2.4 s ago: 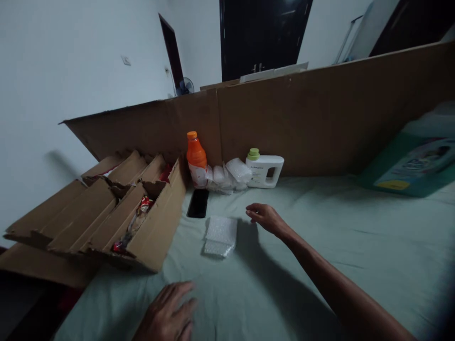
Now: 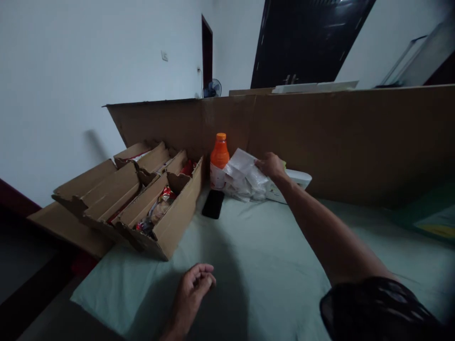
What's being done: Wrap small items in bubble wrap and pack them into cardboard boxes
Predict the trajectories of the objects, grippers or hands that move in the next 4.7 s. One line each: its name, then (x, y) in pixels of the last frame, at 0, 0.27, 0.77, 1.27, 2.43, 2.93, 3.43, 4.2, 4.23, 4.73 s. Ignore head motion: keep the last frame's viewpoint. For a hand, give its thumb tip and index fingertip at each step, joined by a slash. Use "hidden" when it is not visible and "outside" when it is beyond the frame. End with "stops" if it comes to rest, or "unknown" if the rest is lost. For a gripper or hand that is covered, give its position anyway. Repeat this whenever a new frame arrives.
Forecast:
cardboard box with clear snack bag: (158, 216) (158, 216) (151, 218) (168, 258) (287, 308) (285, 240) (287, 235) (288, 239) (288, 239) (282, 235)
long bubble wrap sheet: (242, 164) (240, 173) stops
bubble wrap strip: (257, 180) (257, 180) (257, 180) (257, 180) (257, 180) (257, 180) (257, 180) (258, 180) (258, 180) (293, 165)
left hand: (210, 274)/(210, 269) (167, 275)/(169, 265) (135, 288)/(127, 273) (131, 300)/(123, 285) (239, 318)/(233, 309) (242, 255)/(232, 230) (237, 260)/(229, 231) (239, 262)/(231, 233) (239, 262)/(231, 233) (237, 258)/(230, 233)
right hand: (251, 158)/(253, 159) (239, 194)/(235, 192) (169, 211)/(164, 213) (224, 254)/(220, 245) unknown

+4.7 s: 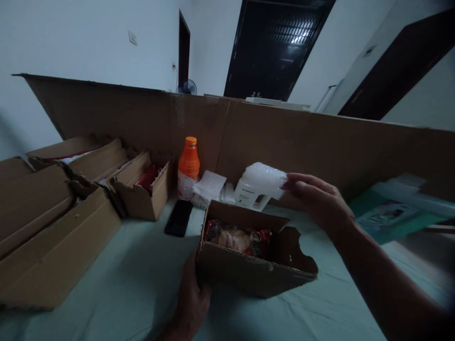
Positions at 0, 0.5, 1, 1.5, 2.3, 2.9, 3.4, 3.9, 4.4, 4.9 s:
cardboard box with clear snack bag: (249, 252) (244, 255) (248, 244) (245, 219) stops
bubble wrap strip: (264, 180) (317, 321) outside outside outside outside outside hidden hidden outside
left hand: (202, 282)/(196, 251) (203, 278)/(198, 249) (210, 265)/(208, 240) unknown
right hand: (294, 180)/(288, 176) (328, 314)/(320, 288) (278, 279)/(272, 269) (304, 276)/(294, 255) outside (293, 312)/(285, 307) (245, 263)/(240, 264) (256, 302)/(250, 284) outside outside

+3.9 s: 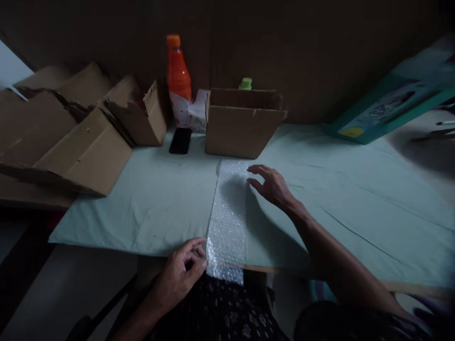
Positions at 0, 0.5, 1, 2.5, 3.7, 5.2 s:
bubble wrap strip: (229, 220) (231, 221) (230, 204) (230, 204) (220, 208) (226, 240)
left hand: (207, 259)/(209, 242) (208, 257)/(217, 249) (212, 229)/(215, 213) (218, 237)/(227, 221) (208, 221)/(202, 202) (226, 249)/(233, 234)
right hand: (248, 180)/(245, 173) (243, 266)/(228, 252) (245, 231)/(252, 213) (242, 234)/(234, 227) (231, 223)/(223, 214) (230, 231)/(227, 224)

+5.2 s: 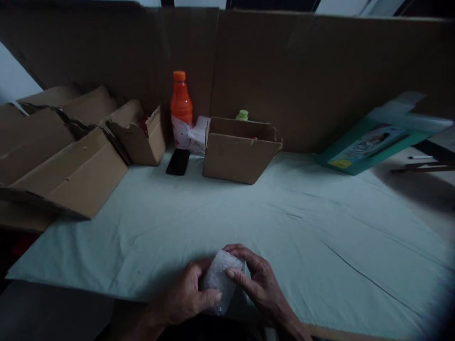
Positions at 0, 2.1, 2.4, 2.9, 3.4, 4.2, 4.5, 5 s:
cardboard box with clear snack bag: (238, 152) (242, 155) (262, 172) (221, 203) (239, 195) hidden hidden hidden
bubble wrap strip: (221, 280) hidden (260, 215) (260, 215) (260, 215) hidden hidden hidden
left hand: (222, 295)/(230, 273) (220, 165)/(215, 149) (227, 193)/(220, 172) (195, 216)/(184, 196) (218, 215)/(204, 196) (229, 233)/(232, 224) (235, 240)/(241, 225) (182, 234)/(190, 217)
right hand: (227, 272)/(223, 261) (270, 169)/(270, 157) (282, 188)/(282, 184) (265, 250)/(280, 207) (277, 240)/(296, 195) unknown

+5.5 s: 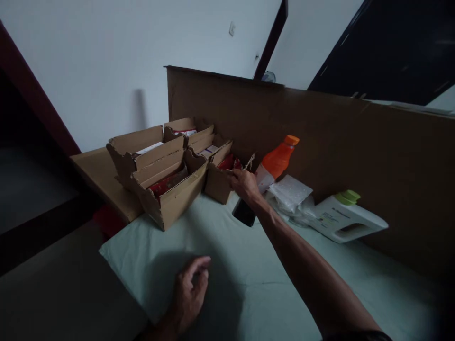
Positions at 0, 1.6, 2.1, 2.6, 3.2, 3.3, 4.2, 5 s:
cardboard box with red snack bag: (226, 175) (303, 274) (307, 279) (293, 269) (277, 255) (277, 254) (281, 259) (301, 270)
long bubble wrap sheet: (291, 192) (291, 192) (300, 196) outside outside outside outside outside
left hand: (207, 268)/(211, 260) (255, 275)/(242, 246) (256, 270)/(243, 242) (254, 272)/(246, 250) (255, 282)/(246, 252) (256, 282)/(245, 252) (254, 282)/(246, 252) (265, 287)/(256, 256)
right hand: (228, 176)/(226, 183) (380, 290)/(357, 274) (326, 212)/(315, 197) outside outside outside outside outside/(355, 325)

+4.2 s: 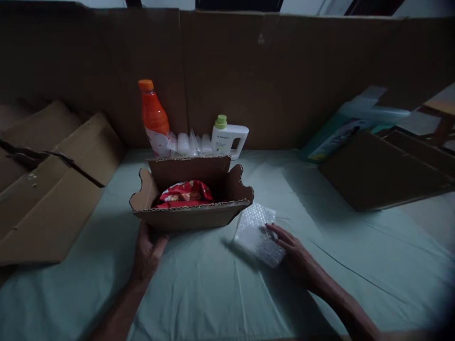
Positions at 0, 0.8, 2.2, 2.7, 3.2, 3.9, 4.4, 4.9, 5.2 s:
cardboard box with red snack bag: (191, 197) (205, 194) (195, 194) (197, 191) (202, 170) stops
long bubble wrap sheet: (257, 237) (262, 235) (262, 235) (262, 235) (262, 235) (267, 253) (248, 326) outside outside
small bubble wrap piece: hidden hidden (259, 178) (260, 184) (260, 184) (255, 184) (250, 219) (250, 217) (255, 215)
left hand: (167, 232)/(158, 213) (177, 228)/(169, 209) (166, 223)/(160, 208) (174, 219)/(168, 203) (175, 208)/(166, 194) (236, 273)/(241, 273) outside outside outside
right hand: (279, 247)/(267, 238) (240, 226)/(236, 207) (274, 178)/(272, 186) (230, 213)/(226, 198) (252, 196)/(247, 188) (257, 194)/(251, 193) (257, 238)/(249, 237) (251, 215)/(245, 199) (258, 205)/(254, 186)

